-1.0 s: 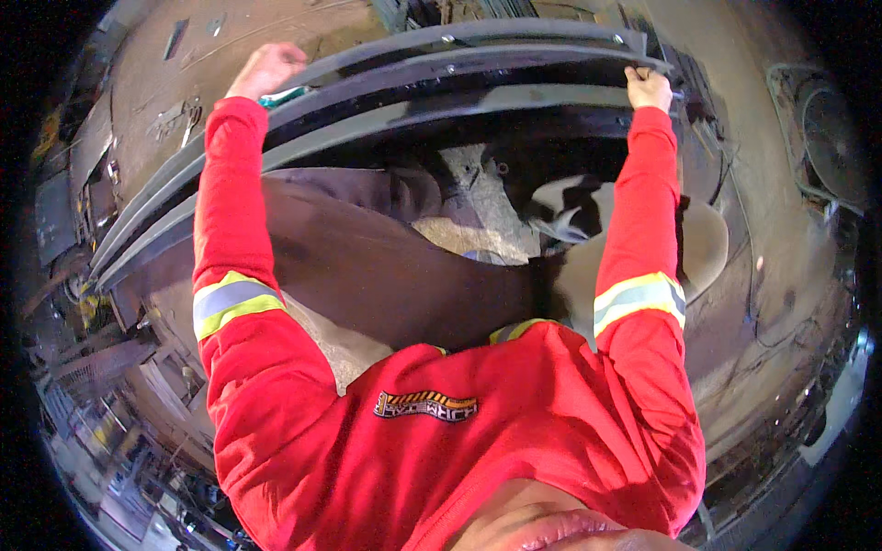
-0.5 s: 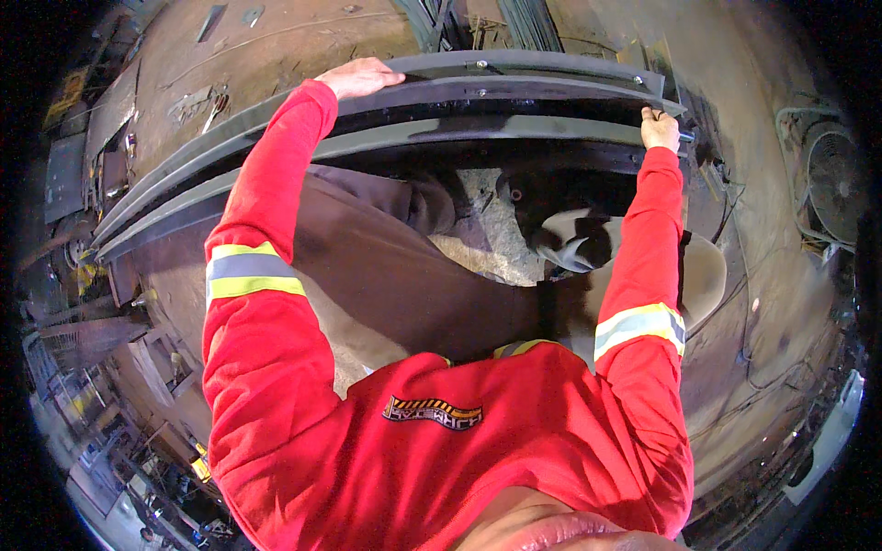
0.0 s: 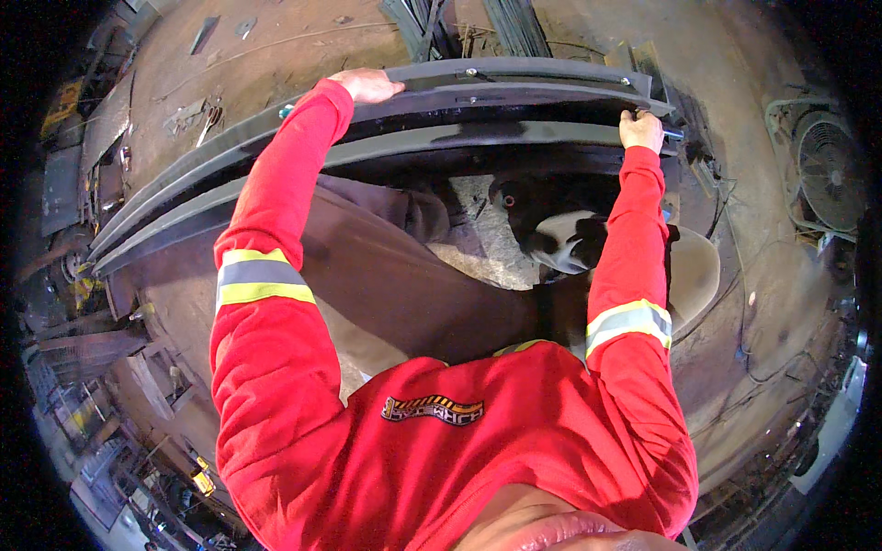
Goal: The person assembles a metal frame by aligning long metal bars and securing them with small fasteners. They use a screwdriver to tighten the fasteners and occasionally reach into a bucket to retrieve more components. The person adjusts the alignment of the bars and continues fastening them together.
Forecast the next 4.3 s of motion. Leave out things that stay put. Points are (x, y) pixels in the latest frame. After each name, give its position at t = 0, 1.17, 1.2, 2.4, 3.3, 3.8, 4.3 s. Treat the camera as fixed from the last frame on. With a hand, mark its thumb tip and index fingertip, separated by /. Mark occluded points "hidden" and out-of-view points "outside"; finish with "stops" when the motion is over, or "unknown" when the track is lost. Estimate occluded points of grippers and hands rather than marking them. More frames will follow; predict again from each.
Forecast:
left hand: (408, 89)/(384, 92) (460, 128)/(463, 113) (462, 127)/(464, 113) (478, 113)/(454, 120) (470, 113)/(455, 129) (469, 104)/(454, 126) (479, 110)/(452, 124)
right hand: (623, 112)/(637, 113) (459, 145)/(478, 122) (461, 143)/(480, 122) (481, 120)/(486, 119) (469, 129)/(480, 123) (468, 128)/(478, 123) (472, 125)/(485, 120)

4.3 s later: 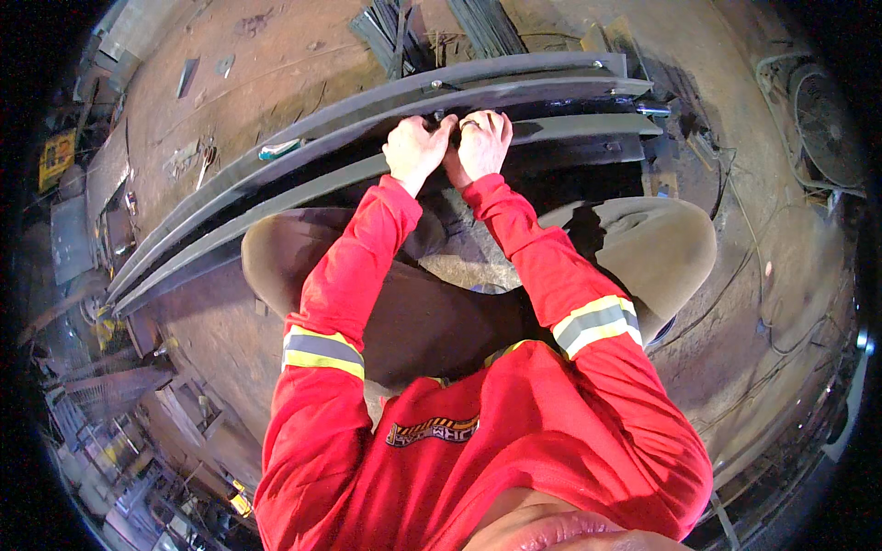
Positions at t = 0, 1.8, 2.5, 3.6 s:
left hand: (451, 120)/(428, 137) (448, 102)/(425, 101) (434, 114)/(429, 106) (452, 116)/(430, 132)

